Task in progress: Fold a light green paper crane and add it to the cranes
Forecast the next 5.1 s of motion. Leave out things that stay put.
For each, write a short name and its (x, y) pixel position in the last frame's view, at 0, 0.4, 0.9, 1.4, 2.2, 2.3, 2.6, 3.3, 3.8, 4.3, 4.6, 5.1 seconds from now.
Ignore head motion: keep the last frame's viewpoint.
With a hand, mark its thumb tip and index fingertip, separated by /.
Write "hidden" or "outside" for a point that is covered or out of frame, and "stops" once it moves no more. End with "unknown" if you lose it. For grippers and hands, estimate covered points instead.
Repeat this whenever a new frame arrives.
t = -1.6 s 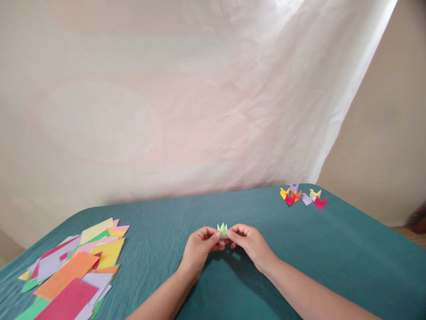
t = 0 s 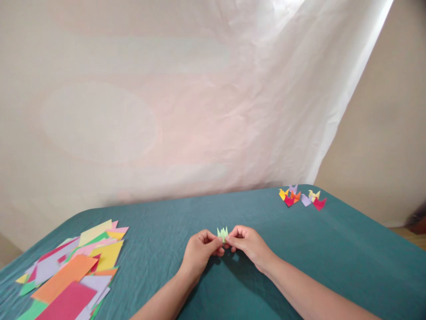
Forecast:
left hand: (225, 238)/(219, 244) (225, 238)/(219, 244) (224, 238)/(217, 234) (222, 236)/(220, 244) (224, 238)/(222, 245) (223, 238)/(222, 244) (221, 237)/(220, 242) (222, 238)/(222, 244) (220, 238)/(218, 247) (220, 234)/(218, 233) (221, 234)/(216, 235) (222, 236)/(218, 236)
right hand: (226, 238)/(230, 242) (225, 238)/(230, 242) (226, 239)/(230, 242) (224, 240)/(226, 239) (226, 241)/(227, 248) (226, 241)/(227, 248) (222, 246)/(226, 253) (221, 246)/(229, 255) (223, 241)/(229, 248) (225, 241)/(229, 248) (228, 236)/(226, 236) (227, 238)/(228, 238)

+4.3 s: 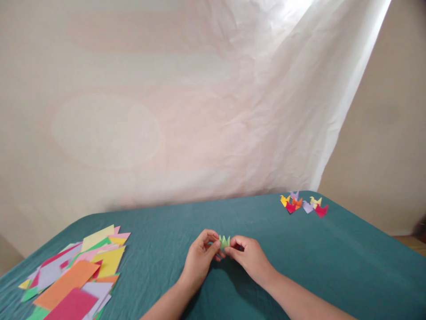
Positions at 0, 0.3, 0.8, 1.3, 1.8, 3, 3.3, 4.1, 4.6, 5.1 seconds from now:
light green paper crane: (224, 243) (223, 242) (223, 244) (223, 250) (221, 254) stops
left hand: (222, 241)/(219, 240) (223, 241)/(218, 242) (224, 243)/(219, 244) (226, 249)/(223, 250) (225, 247)/(222, 252) (228, 249)/(225, 257) (227, 249)/(223, 257) (227, 247)/(225, 254) (226, 245)/(225, 251) (225, 244)/(225, 249)
right hand: (226, 248)/(231, 256) (229, 243)/(227, 243) (229, 245)/(229, 246) (227, 247)/(227, 249) (227, 249)/(229, 253) (229, 249)/(227, 248) (230, 249)/(229, 250) stops

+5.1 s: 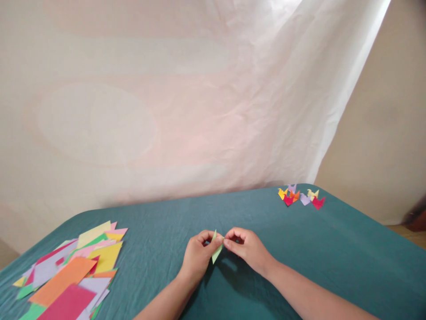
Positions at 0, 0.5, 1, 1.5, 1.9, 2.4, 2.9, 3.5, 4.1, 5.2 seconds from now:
left hand: (222, 238)/(223, 243) (223, 239)/(223, 244) (222, 239)/(223, 244) (223, 240)/(222, 245) (224, 240)/(222, 241) (222, 239)/(219, 233) (224, 247)/(227, 235) (224, 241)/(221, 239) (219, 250)/(220, 254) (221, 248)/(220, 251)
right hand: (225, 242)/(226, 245) (227, 242)/(228, 246) (225, 243)/(227, 248) (227, 240)/(227, 245) (228, 239)/(227, 245) (227, 237)/(227, 243) (223, 244)/(219, 240) (227, 235)/(228, 239) (226, 249)/(227, 252) (228, 249)/(228, 248)

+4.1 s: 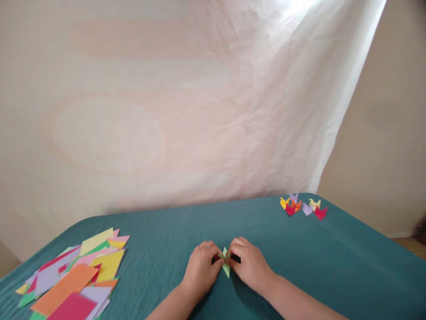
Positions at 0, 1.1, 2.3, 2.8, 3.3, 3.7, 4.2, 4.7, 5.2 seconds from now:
light green paper crane: (226, 262) (225, 259) (307, 198) (299, 212) (299, 212) (299, 212) (299, 212) (301, 216) (301, 216)
left hand: (221, 260)/(222, 264) (223, 258)/(223, 261) (233, 267)/(231, 244) unknown
right hand: (228, 259)/(229, 263) (230, 259)/(231, 258) (317, 199)/(314, 200) (307, 213)/(306, 217) (307, 213)/(304, 214) (307, 213)/(305, 214) (307, 213)/(305, 213) (322, 214)/(318, 212) (333, 216)/(329, 218)

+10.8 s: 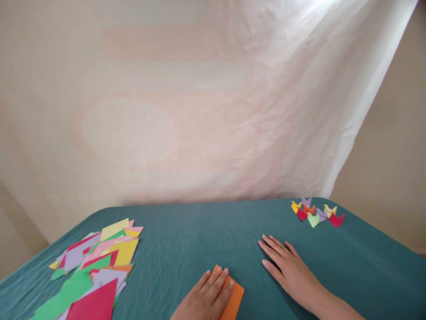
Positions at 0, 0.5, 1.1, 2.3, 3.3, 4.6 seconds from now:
orange paper square: (224, 293) (228, 286) (239, 297) (237, 286) (237, 297) (241, 283)
left hand: (217, 302)/(235, 284) (228, 283)/(236, 276) (233, 291)/(227, 301) (223, 283)/(225, 271) (231, 294)/(225, 296) (224, 276)/(221, 289)
right hand: (265, 263)/(259, 244) (246, 297)/(241, 278) (244, 295)/(250, 300) (254, 270)/(259, 287) (247, 303)/(250, 301) (254, 272)/(260, 284)

